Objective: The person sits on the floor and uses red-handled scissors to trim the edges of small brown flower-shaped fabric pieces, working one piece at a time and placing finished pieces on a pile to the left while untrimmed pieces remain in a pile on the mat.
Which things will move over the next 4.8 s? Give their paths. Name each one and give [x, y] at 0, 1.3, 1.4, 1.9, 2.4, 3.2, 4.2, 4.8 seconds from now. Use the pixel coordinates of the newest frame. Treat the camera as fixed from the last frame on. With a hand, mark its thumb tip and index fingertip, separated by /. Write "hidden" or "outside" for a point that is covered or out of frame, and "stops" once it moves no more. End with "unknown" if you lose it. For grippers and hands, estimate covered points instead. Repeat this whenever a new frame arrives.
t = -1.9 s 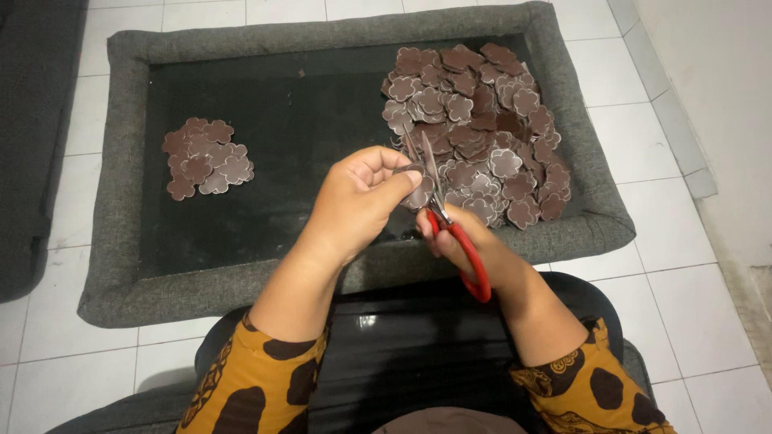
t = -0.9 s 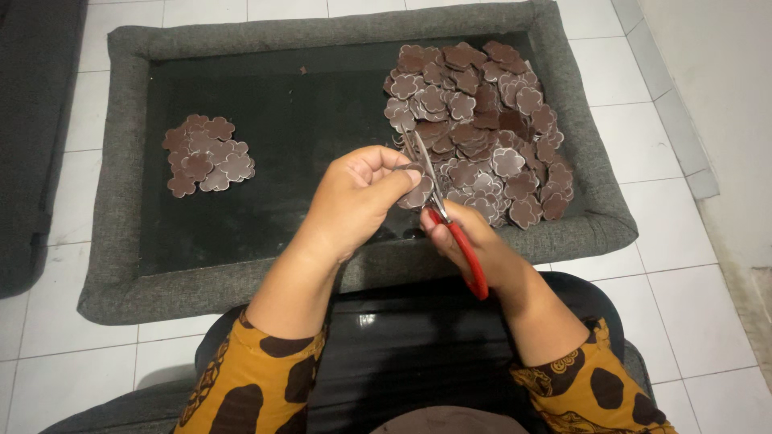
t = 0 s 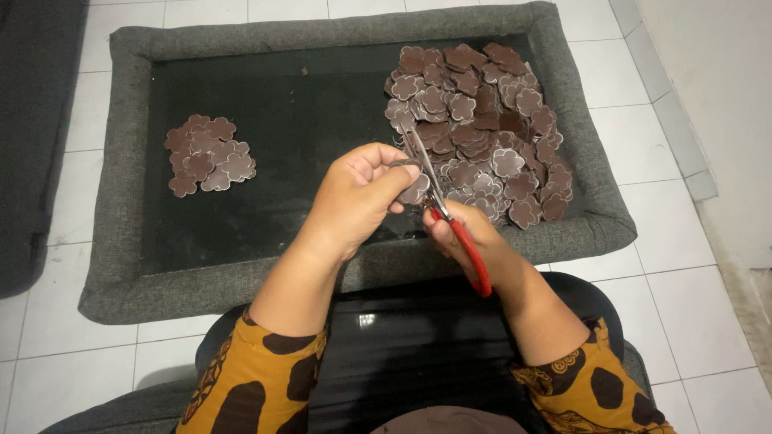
red-handled scissors: [444, 212] [440, 213] [440, 213] [441, 214] [438, 215] [434, 205] stops
brown flower-shaped fabric piece: [411, 178] [405, 177] [405, 177] [403, 176] [398, 176] [404, 149] [390, 144] [394, 143]
left hand: [413, 169]/[415, 168] [414, 169]/[415, 172] [414, 169]/[415, 171] [411, 169]/[411, 172] [409, 173]/[407, 172] [412, 157]/[413, 165] [399, 154]/[402, 159] [400, 153]/[404, 165]
right hand: [434, 225]/[434, 238] [429, 234]/[428, 237] [429, 231]/[428, 238] [429, 230]/[430, 241] [426, 229]/[428, 240] [422, 216]/[414, 224] stops

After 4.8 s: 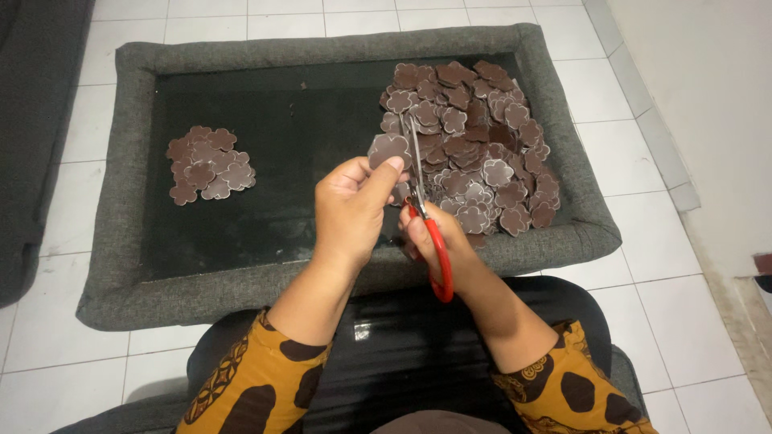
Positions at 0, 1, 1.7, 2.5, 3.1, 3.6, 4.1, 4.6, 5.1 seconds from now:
brown flower-shaped fabric piece: [390, 153] [386, 153] [381, 162] [378, 163] [380, 171] [379, 168] [393, 174] [401, 177] [408, 184]
left hand: [395, 163]/[399, 174] [393, 163]/[396, 171] [387, 173]/[389, 179] [384, 173]/[382, 180] [384, 183]/[384, 186] [386, 173]/[384, 173] [400, 181]/[397, 174] [402, 181]/[402, 179] [413, 188]/[408, 187]
right hand: [412, 221]/[407, 232] [411, 221]/[407, 231] [407, 235]/[408, 240] [406, 230]/[411, 242] [404, 242]/[410, 244] [406, 239]/[410, 243] [416, 241]/[406, 239] [422, 239]/[413, 237] [420, 231]/[398, 215]

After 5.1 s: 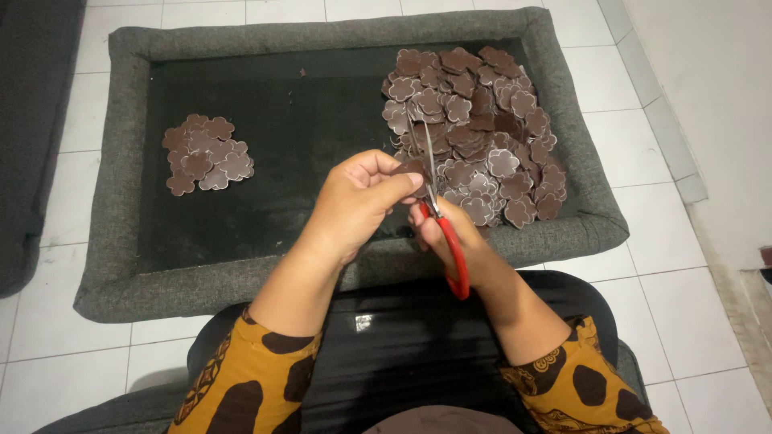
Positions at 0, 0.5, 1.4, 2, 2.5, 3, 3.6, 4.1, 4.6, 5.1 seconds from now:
brown flower-shaped fabric piece: [410, 175] [409, 172] [411, 170] [406, 169] [400, 171] [387, 172] [378, 157] [384, 158] [393, 159] [397, 160]
left hand: [415, 178]/[410, 177] [412, 172]/[413, 170] [414, 170]/[418, 169] [408, 168]/[412, 166] [403, 163]/[406, 167] [395, 166]/[396, 170] [390, 164]/[393, 160] [390, 161]/[392, 159] [402, 164]/[397, 165] [403, 163]/[400, 164]
right hand: [423, 223]/[400, 207] [422, 223]/[411, 218] [425, 220]/[405, 204] [426, 217]/[421, 228] [423, 221]/[422, 234] [415, 223]/[423, 239] [420, 210]/[417, 223] [415, 224]/[408, 229] [418, 230]/[405, 232] [420, 222]/[410, 235]

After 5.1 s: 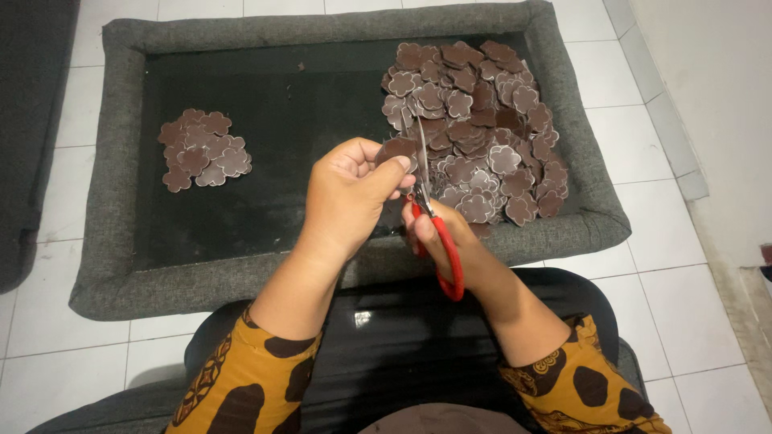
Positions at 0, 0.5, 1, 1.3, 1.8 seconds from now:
brown flower-shaped fabric piece: [397, 156] [390, 153] [385, 150] [381, 153] [382, 162]
left hand: [403, 158]/[400, 160] [399, 159]/[396, 157] [396, 160]/[388, 152] [390, 163]/[374, 143] [390, 175]/[366, 142]
right hand: [420, 219]/[410, 232] [415, 221]/[411, 229] [417, 223]/[418, 234] [414, 228]/[421, 237] [413, 239]/[416, 239]

